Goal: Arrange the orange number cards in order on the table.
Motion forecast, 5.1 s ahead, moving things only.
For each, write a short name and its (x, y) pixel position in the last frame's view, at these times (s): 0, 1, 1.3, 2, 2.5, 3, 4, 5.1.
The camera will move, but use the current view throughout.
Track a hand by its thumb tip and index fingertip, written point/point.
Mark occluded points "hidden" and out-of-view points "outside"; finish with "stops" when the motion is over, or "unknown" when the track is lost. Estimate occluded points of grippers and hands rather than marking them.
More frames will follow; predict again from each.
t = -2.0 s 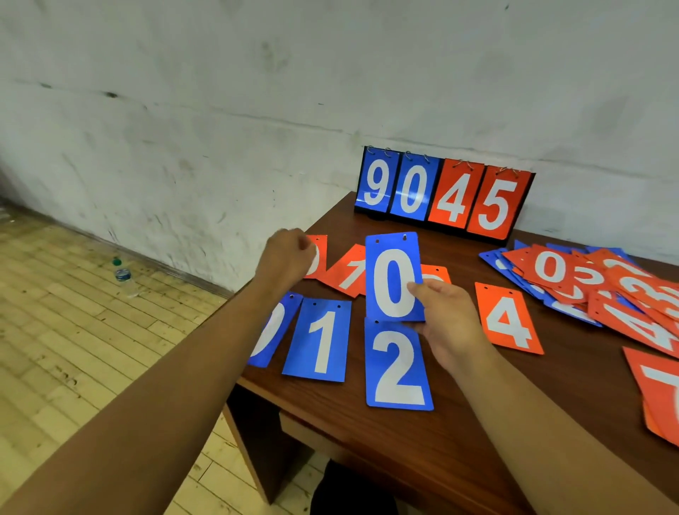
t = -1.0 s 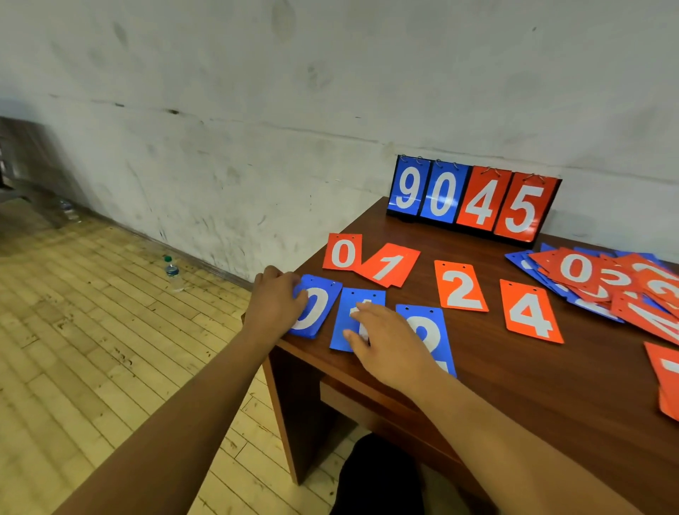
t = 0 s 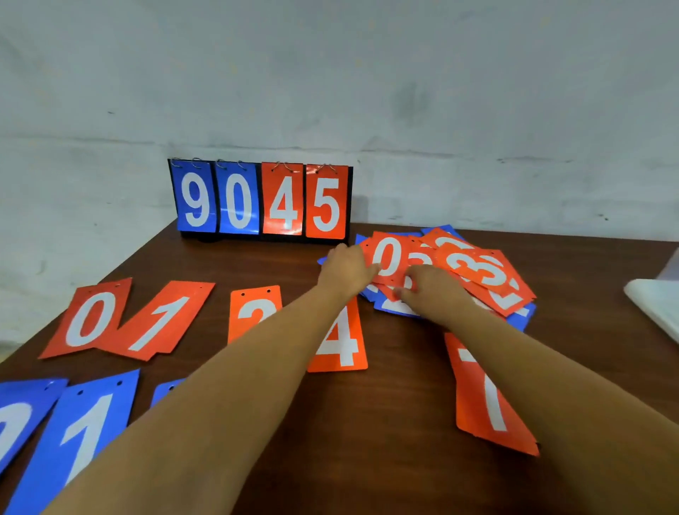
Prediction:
orange 0 card: (387, 256) (306, 255) (303, 299) (233, 325) (265, 346) (286, 372) (56, 310) (99, 314)
orange 6 card: (418, 260) (413, 231) (361, 309) (348, 333) (317, 363) (367, 322) (219, 328) (240, 320)
orange 5 card: hidden (441, 197) (396, 238) (276, 350) (356, 337) (323, 326) (264, 307) (174, 334)
left hand: (379, 265)/(360, 258) (287, 264)/(285, 262) (297, 327)/(299, 319) (253, 368)/(231, 347) (276, 371)/(267, 353) (257, 385)/(260, 346) (18, 314)/(33, 314) (154, 337)/(157, 322)
right hand: (395, 288)/(406, 273) (433, 258)/(419, 264) (394, 331)/(386, 331) (375, 363)/(371, 351) (342, 380)/(346, 364) (387, 352)/(374, 348) (250, 342)/(248, 339) (270, 339)/(261, 335)

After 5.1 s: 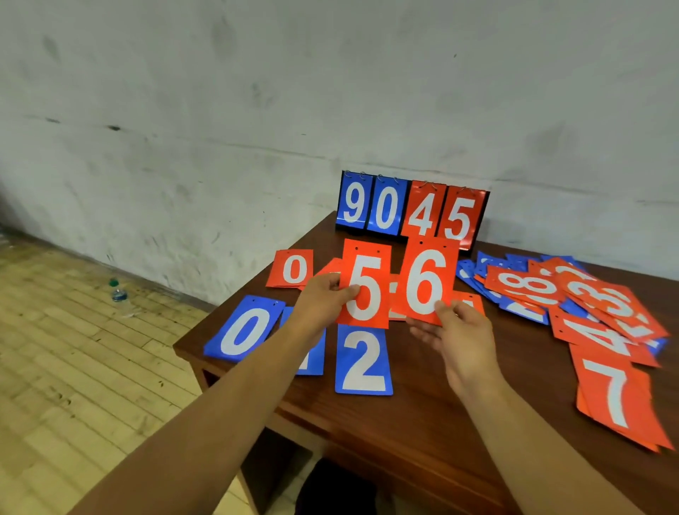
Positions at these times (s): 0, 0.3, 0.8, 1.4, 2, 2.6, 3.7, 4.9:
orange 6 card: (426, 279) (408, 280) (402, 310) (481, 339) (550, 343) (581, 355) (579, 367) (600, 378)
orange 5 card: (366, 285) (363, 290) (424, 327) (459, 368) (470, 367) (497, 378) (512, 349) (505, 346)
left hand: (360, 282)/(353, 275) (358, 286)/(343, 275) (389, 307)/(386, 299) (466, 339)/(453, 332) (463, 347)/(464, 341) (497, 368)/(468, 328) (524, 370)/(524, 348) (599, 373)/(598, 354)
right hand: (439, 298)/(433, 294) (423, 299)/(416, 300) (423, 325)/(418, 331) (492, 341)/(494, 339) (567, 341)/(567, 351) (551, 342)/(552, 346) (563, 374)/(563, 353) (636, 325)/(657, 318)

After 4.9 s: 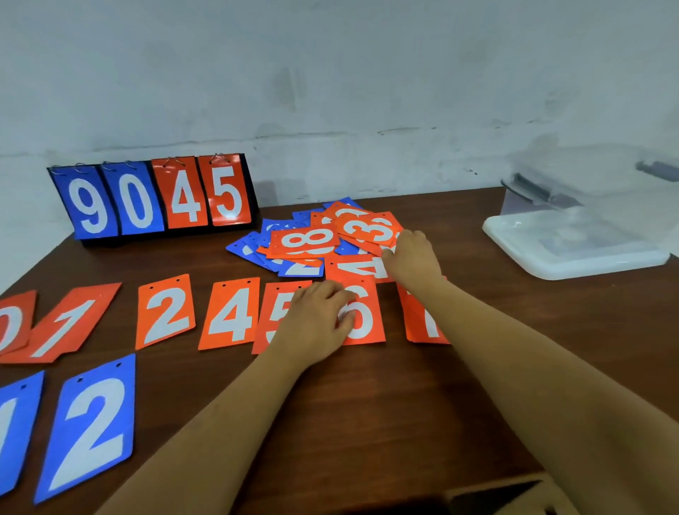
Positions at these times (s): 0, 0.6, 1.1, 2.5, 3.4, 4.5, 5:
orange 3 card: (369, 229) (335, 216) (307, 268) (226, 305) (156, 323) (209, 321) (209, 321)
orange 2 card: hidden hidden (307, 327) (314, 306) (254, 306) (146, 304) (146, 311)
orange 2 card: (165, 311) (165, 311) (165, 311) (154, 310) hidden (134, 307) hidden
left hand: (356, 308)/(357, 289) (335, 249)/(338, 249) (301, 274)/(293, 256) (206, 281)/(200, 274) (132, 296)/(131, 290) (130, 318)/(128, 294) (149, 294)/(155, 281)
right hand: (384, 248)/(399, 236) (365, 233)/(362, 226) (319, 262)/(337, 246) (338, 290)/(336, 290) (275, 294)/(275, 294) (170, 289)/(180, 290) (201, 271)/(213, 258)

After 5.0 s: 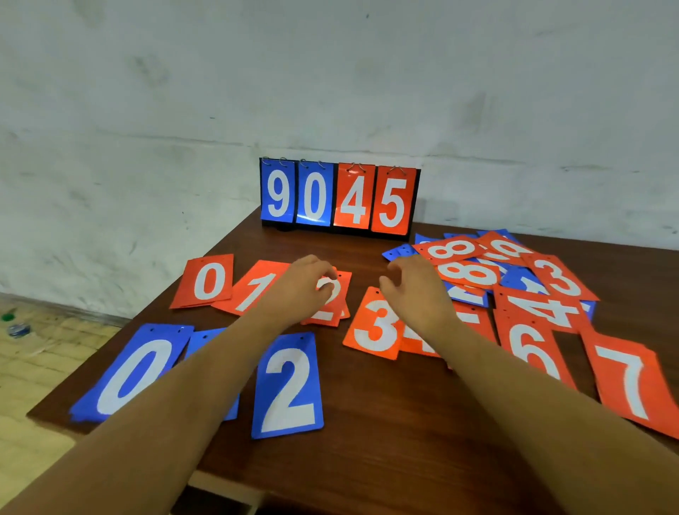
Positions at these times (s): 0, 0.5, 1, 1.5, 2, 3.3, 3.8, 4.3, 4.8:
orange 7 card: (628, 381) (628, 381) (628, 381) (628, 381) (628, 381) (628, 381) (628, 381) (628, 381) (638, 395)
orange 8 card: (467, 273) (453, 272) (462, 267) (467, 276) (469, 287) (324, 358) (362, 352) (561, 350) outside
orange 4 card: (541, 309) (541, 309) (541, 309) (525, 308) (574, 242) (427, 309) (420, 322) (429, 321) (429, 321)
left hand: (332, 282)/(337, 272) (435, 271)/(434, 260) (437, 254)/(424, 239) (444, 271)/(430, 259) (447, 260)/(433, 249) (314, 313)/(301, 302) (343, 311)/(336, 302) (527, 363)/(523, 350) outside/(659, 399)
right hand: (384, 274)/(391, 264) (460, 281)/(466, 267) (486, 271)/(483, 257) (526, 301)/(526, 281) (601, 228)/(594, 232) (449, 311)/(456, 311) (418, 310)/(422, 318) (616, 345)/(602, 342) outside

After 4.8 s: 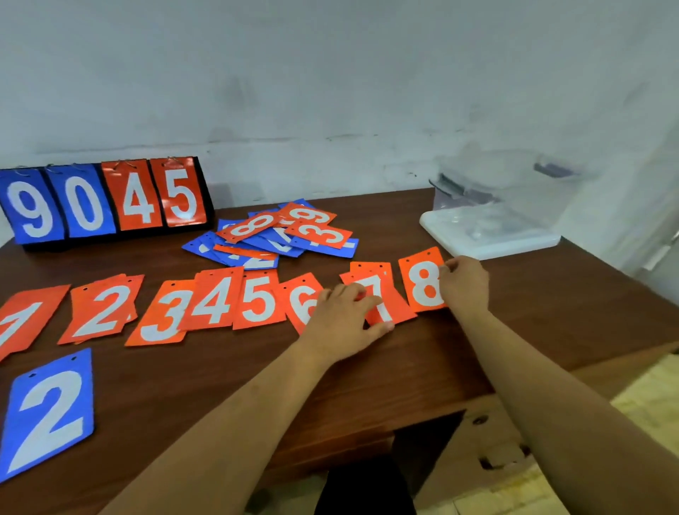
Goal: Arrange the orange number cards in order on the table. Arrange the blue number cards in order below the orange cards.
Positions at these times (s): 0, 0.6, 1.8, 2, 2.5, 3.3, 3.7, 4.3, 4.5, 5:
orange 3 card: (317, 234) (317, 234) (302, 231) (297, 242) (279, 280) (170, 357) (158, 348) (118, 372) (115, 375) (129, 377)
blue 1 card: (335, 246) (335, 246) hidden hidden (244, 302) (110, 384) (55, 402) outside outside outside
left hand: (390, 321)/(381, 295) (386, 320)/(359, 280) (306, 232)/(301, 249) (303, 217)/(309, 231) (254, 274)/(255, 268) (103, 354)/(107, 346) (12, 382)/outside outside outside (84, 373)/(80, 358)
right hand: (448, 268)/(445, 267) (380, 299)/(381, 282) (329, 233)/(331, 238) (322, 233)/(321, 231) (284, 276)/(285, 277) (178, 336)/(181, 341) (163, 331)/(161, 333) (120, 349)/(110, 359) (114, 352)/(107, 361) (129, 353)/(123, 359)

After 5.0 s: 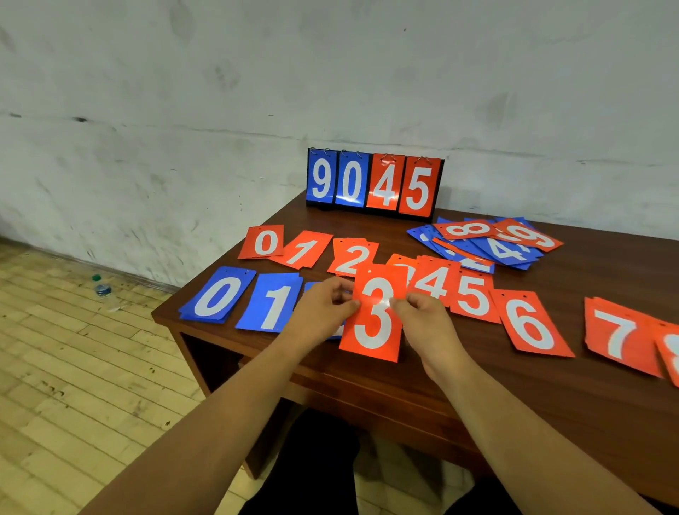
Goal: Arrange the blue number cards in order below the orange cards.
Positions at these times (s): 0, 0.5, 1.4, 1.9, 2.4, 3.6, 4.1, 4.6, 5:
orange 3 card: (401, 269) (401, 269) (404, 279) (397, 280) hidden (381, 279) hidden hidden hidden
orange 3 card: (375, 312) (437, 299) (448, 270) (436, 270) (409, 274) stops
blue 3 card: hidden hidden hidden hidden hidden (406, 220) (425, 243) (407, 317) (408, 346)
blue 4 card: (505, 250) (505, 250) (505, 250) (505, 250) (505, 250) (481, 225) (451, 257) (446, 310) (432, 319)
blue 4 card: hidden hidden hidden hidden hidden hidden hidden (473, 342) (398, 302)
left hand: (359, 296)/(356, 285) (414, 285)/(407, 278) (404, 295)/(405, 284) (396, 290)/(393, 272) (404, 284)/(405, 276) (400, 187)/(402, 191) (421, 222)/(436, 239) (411, 277)/(411, 277) (410, 303)/(411, 302)
right hand: (393, 294)/(389, 297) (455, 299)/(457, 293) (461, 269)/(454, 276) (455, 269)/(447, 281) (425, 263)/(435, 262) (505, 232)/(503, 235) (468, 280)/(464, 263) (463, 302)/(469, 296) (454, 320)/(457, 329)

